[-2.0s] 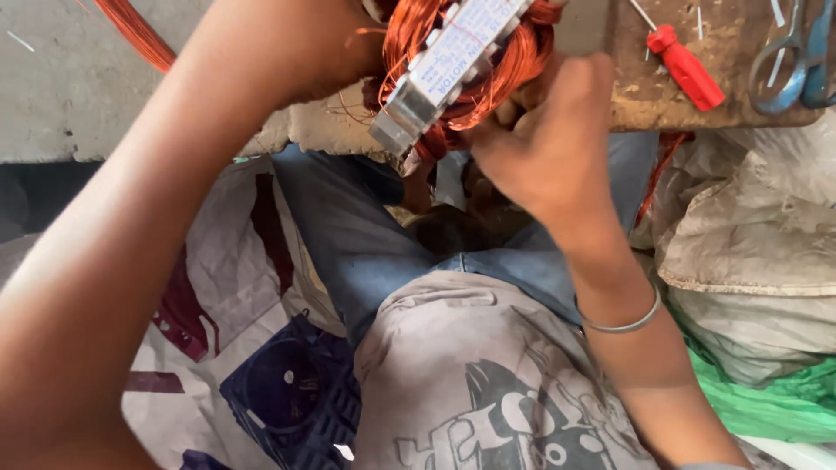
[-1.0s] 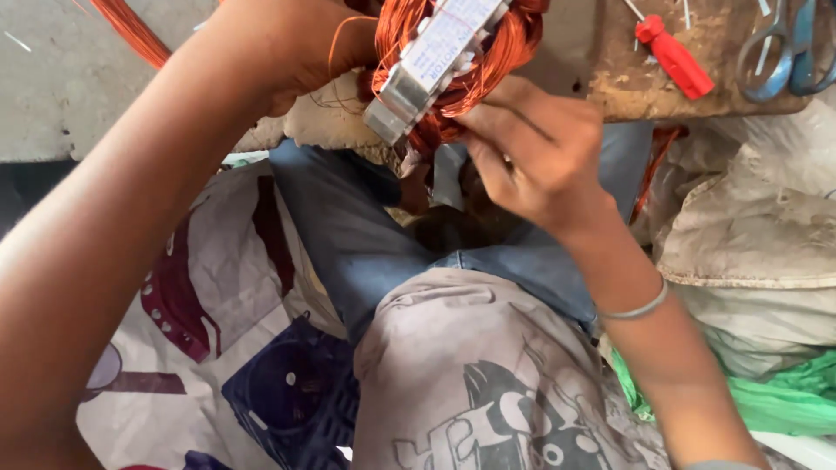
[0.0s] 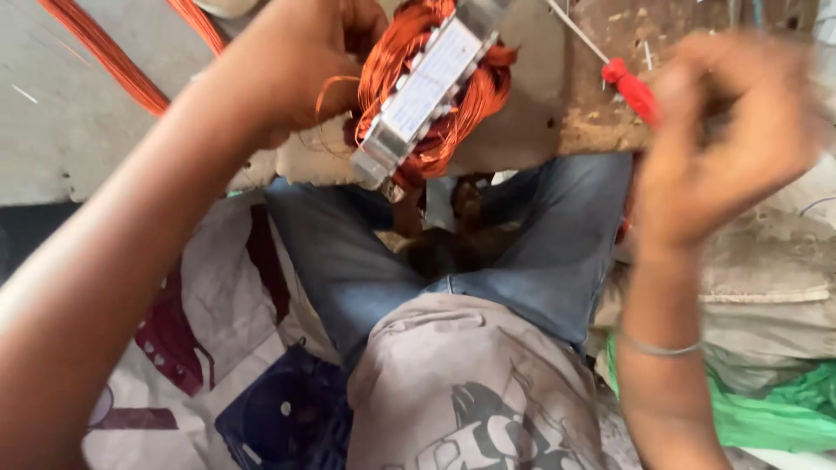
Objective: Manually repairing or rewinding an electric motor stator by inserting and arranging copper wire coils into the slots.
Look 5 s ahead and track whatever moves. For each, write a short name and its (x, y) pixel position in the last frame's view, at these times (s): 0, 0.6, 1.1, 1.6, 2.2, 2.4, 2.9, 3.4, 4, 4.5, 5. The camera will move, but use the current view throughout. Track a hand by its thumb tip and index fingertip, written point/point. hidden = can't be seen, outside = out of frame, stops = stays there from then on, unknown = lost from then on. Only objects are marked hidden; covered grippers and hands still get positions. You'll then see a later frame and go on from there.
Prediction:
motor stator with copper windings: (428, 89) (440, 75) (446, 92) (446, 92) (446, 92) (449, 97) (457, 92) (439, 73) (453, 92) (443, 87) (450, 85)
small white insulation paper piece: hidden (679, 47) (586, 160) (505, 259) hidden hidden hidden hidden hidden hidden hidden
left hand: (396, 88)/(390, 70) (413, 90)/(407, 67) (310, 150)/(308, 172) (497, 266)/(501, 243) (302, 103)/(301, 107) (368, 70)/(373, 54) (404, 96)/(406, 63) (374, 78)/(372, 87) (413, 97)/(401, 84) (412, 92)/(405, 83) (413, 86)/(418, 64)
right hand: (651, 85)/(659, 69) (703, 113)/(692, 65) (671, 202)/(676, 194) (529, 253)/(530, 254) (479, 154)/(496, 142) (476, 151)/(475, 130) (474, 147)/(512, 160) (468, 139)/(502, 134) (474, 151)/(488, 150) (467, 144)/(483, 135) (477, 143)/(492, 135)

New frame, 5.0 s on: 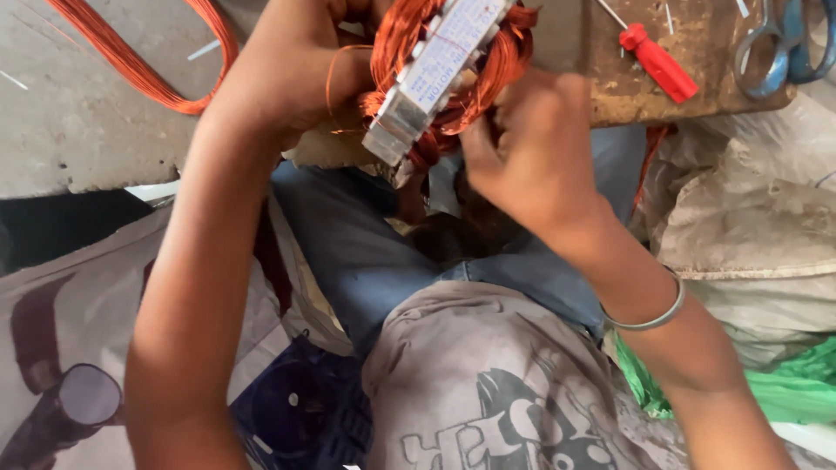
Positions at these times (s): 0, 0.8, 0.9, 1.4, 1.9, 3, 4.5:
motor stator with copper windings: (447, 60) (448, 69) (437, 59) (442, 55) (448, 91) (427, 71) (435, 57)
left hand: (408, 62)/(412, 38) (404, 73)/(415, 60) (408, 66)/(405, 54) (393, 17)/(399, 11) (516, 34)/(500, 28) (377, 70)/(380, 32) (388, 72)/(402, 42)
right hand: (476, 121)/(492, 111) (474, 132)/(479, 118) (476, 129)/(500, 133) (480, 130)/(490, 126) (473, 140)/(466, 133) (460, 138)/(460, 126) (490, 127)/(481, 112)

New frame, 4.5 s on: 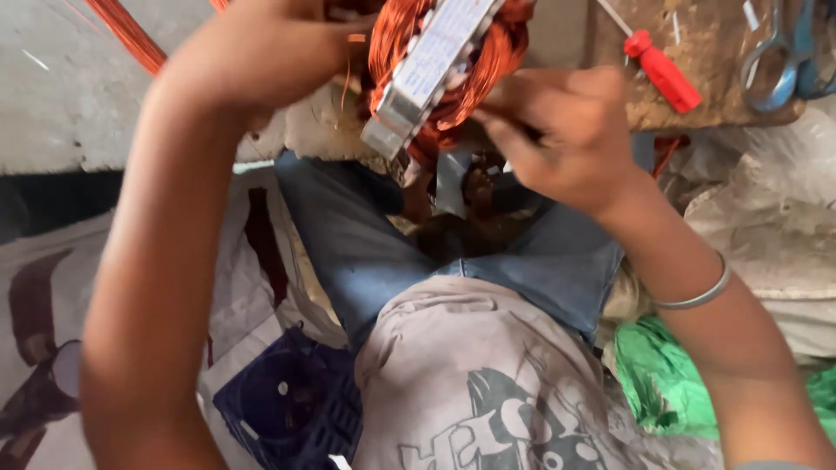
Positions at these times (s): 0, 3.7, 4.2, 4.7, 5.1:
motor stator with copper windings: (444, 47) hidden (514, 25) (489, 32) (522, 17)
right hand: (497, 121)/(488, 106) (518, 190)/(526, 178) (492, 115)/(473, 98) (474, 98)/(473, 101) (488, 96)/(488, 97)

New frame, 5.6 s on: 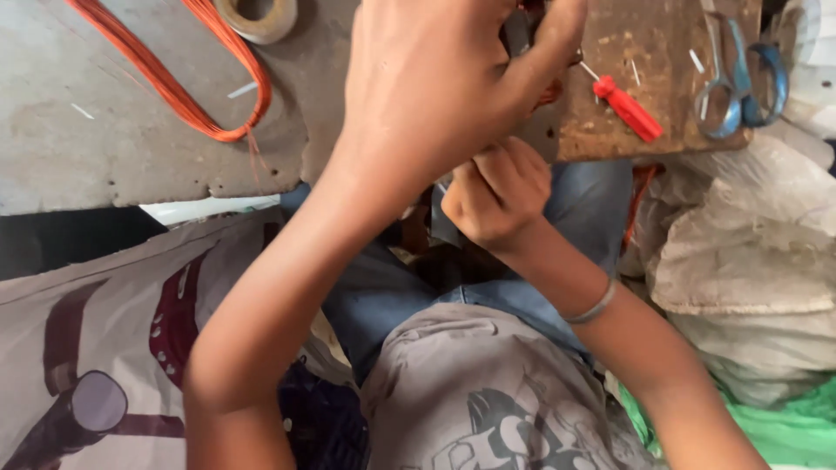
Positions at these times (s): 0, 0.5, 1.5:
motor stator with copper windings: (516, 52) (505, 67) (476, 136)
left hand: (569, 1)/outside (588, 18)/(519, 0) (515, 215)/(464, 168)
right hand: (471, 151)/(462, 151) (462, 141)/(464, 139) (485, 219)/(515, 171)

